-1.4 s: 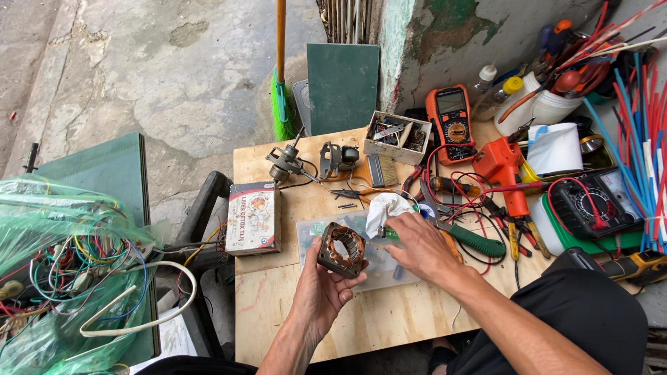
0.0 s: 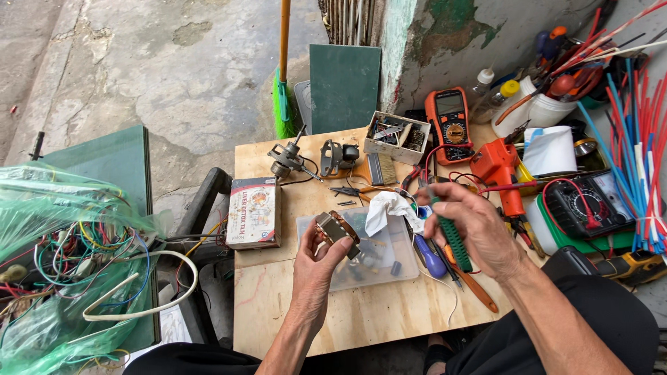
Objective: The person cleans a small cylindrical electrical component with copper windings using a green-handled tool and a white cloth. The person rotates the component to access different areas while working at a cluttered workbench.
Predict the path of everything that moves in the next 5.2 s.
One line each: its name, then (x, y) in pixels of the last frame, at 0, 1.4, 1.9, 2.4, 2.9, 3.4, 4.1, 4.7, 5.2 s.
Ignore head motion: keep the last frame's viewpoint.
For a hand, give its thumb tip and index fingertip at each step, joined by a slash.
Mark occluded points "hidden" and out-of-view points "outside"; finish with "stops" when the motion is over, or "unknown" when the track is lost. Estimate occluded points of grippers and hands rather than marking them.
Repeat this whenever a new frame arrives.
motor stator with copper windings: (338, 235) (319, 232) (322, 233) (330, 236) (335, 240) (338, 241) (338, 244) stops
green-handled knife tool: (448, 231) (390, 270) (397, 265) (404, 260) (403, 264) (398, 271) (399, 269) (406, 260) (407, 263)
left hand: (347, 241)/(317, 218) (340, 247)/(297, 218) (344, 247)/(299, 218) (349, 247)/(314, 219) (340, 242)/(328, 223) (345, 245)/(330, 222) (343, 245)/(346, 230) (340, 244)/(345, 231) (321, 233)/(348, 239)
right hand: (437, 207)/(422, 195) (362, 236)/(345, 221) (371, 231)/(353, 217) (379, 230)/(360, 212) (375, 234)/(360, 213) (367, 242)/(351, 223) (368, 240)/(352, 227) (376, 230)/(359, 217) (377, 233)/(360, 222)

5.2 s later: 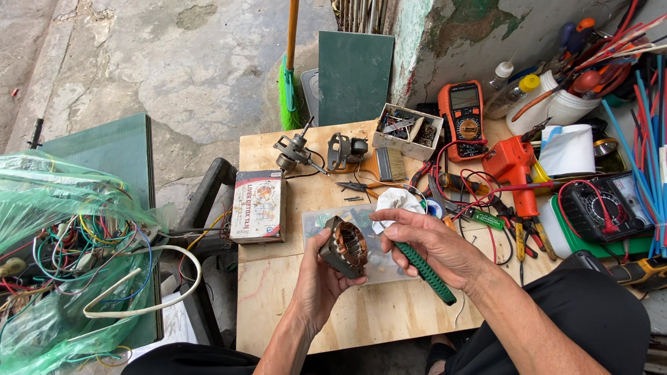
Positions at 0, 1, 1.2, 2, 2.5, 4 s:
green-handled knife tool: (418, 266) (414, 264) (412, 269) (404, 270) (412, 261) (410, 264)
left hand: (328, 231)/(355, 237) (331, 234)/(355, 238) (322, 230)/(346, 230) (350, 244)/(333, 219) (333, 233)/(325, 220) (319, 227)/(364, 244)
right hand: (387, 233)/(369, 220) (383, 230)/(364, 216) (381, 236)/(361, 222) (375, 236)/(354, 223) (387, 223)/(367, 208) (377, 237)/(360, 222)

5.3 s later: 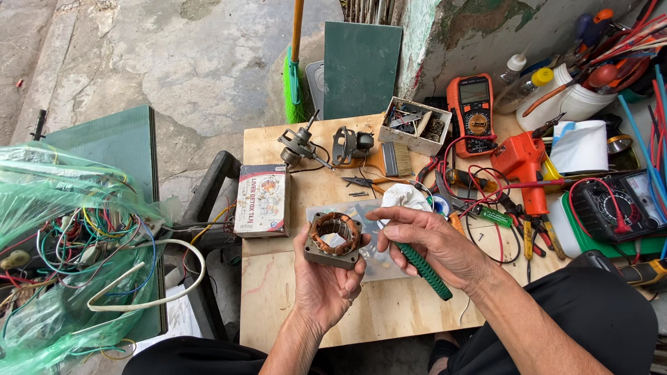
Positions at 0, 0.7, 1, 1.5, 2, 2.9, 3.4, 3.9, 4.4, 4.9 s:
motor stator with copper windings: (335, 239) (344, 238) (350, 238) (351, 233) stops
left hand: (308, 223)/(362, 234) (319, 226)/(365, 236) (335, 230)/(365, 230) (360, 248)/(352, 220) (367, 252)/(345, 218) stops

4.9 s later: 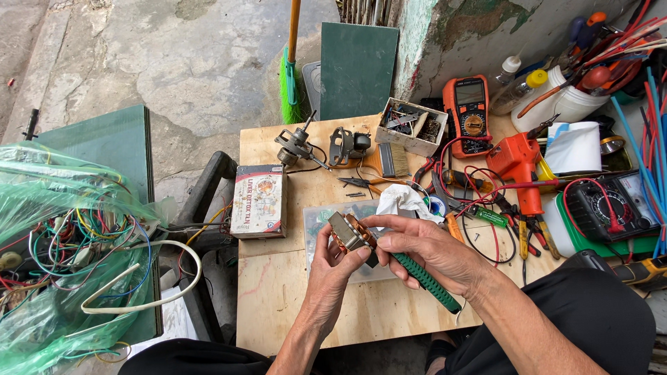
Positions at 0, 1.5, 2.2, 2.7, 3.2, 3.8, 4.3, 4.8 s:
left hand: (364, 250)/(345, 219) (353, 259)/(355, 218) (355, 260)/(357, 222) (357, 259)/(360, 224) (353, 254)/(356, 225) (360, 258)/(361, 228) stops

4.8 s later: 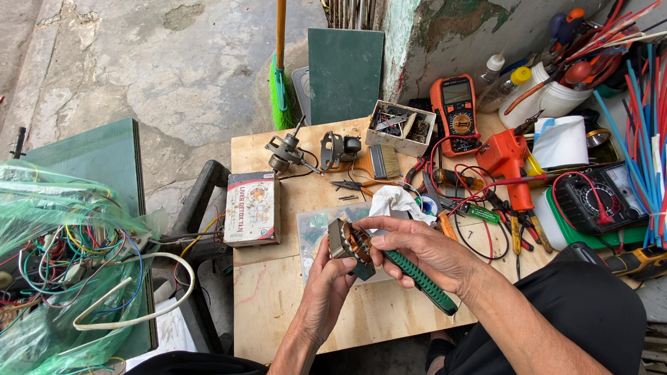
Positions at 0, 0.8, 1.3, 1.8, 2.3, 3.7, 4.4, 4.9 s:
motor stator with copper windings: (351, 246) (355, 253) (352, 250) (353, 251) (354, 251) (339, 245) stops
left hand: (350, 262)/(352, 233) (343, 265)/(362, 235) (346, 263)/(359, 235) (348, 266)/(362, 232) (347, 266)/(360, 233) (311, 237)/(356, 240) (305, 233)/(361, 242) (307, 233)/(363, 244)

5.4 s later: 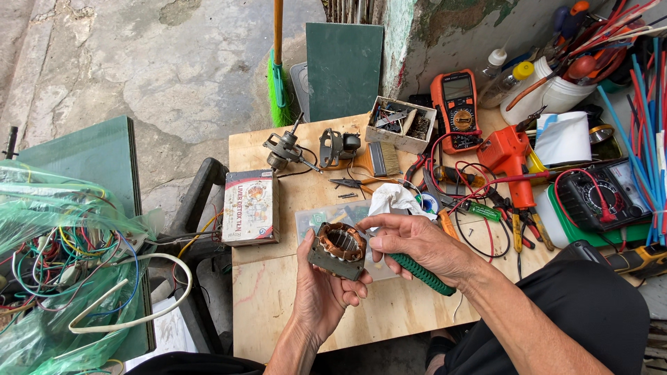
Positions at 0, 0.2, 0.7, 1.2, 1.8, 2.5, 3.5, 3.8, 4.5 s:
motor stator with copper windings: (339, 249) (338, 250) (337, 246) (350, 243) (363, 240) (347, 244) stops
green-handled knife tool: (414, 268) (416, 266) (435, 244) (470, 231) stops
left hand: (307, 232)/(363, 246) (307, 232)/(361, 249) (309, 232)/(361, 246) (366, 254)/(333, 228) (381, 258)/(348, 221) (346, 269)/(312, 219) (398, 263)/(401, 246) (381, 242)/(378, 221) (156, 310)/(138, 290)
right hand: (373, 243)/(356, 229) (376, 241)/(358, 228) (399, 210)/(392, 192) (433, 223)/(436, 198) (498, 210)/(494, 205) (519, 211)/(511, 206) (421, 244)/(421, 232) (398, 226)/(396, 212) (172, 309)/(176, 306)

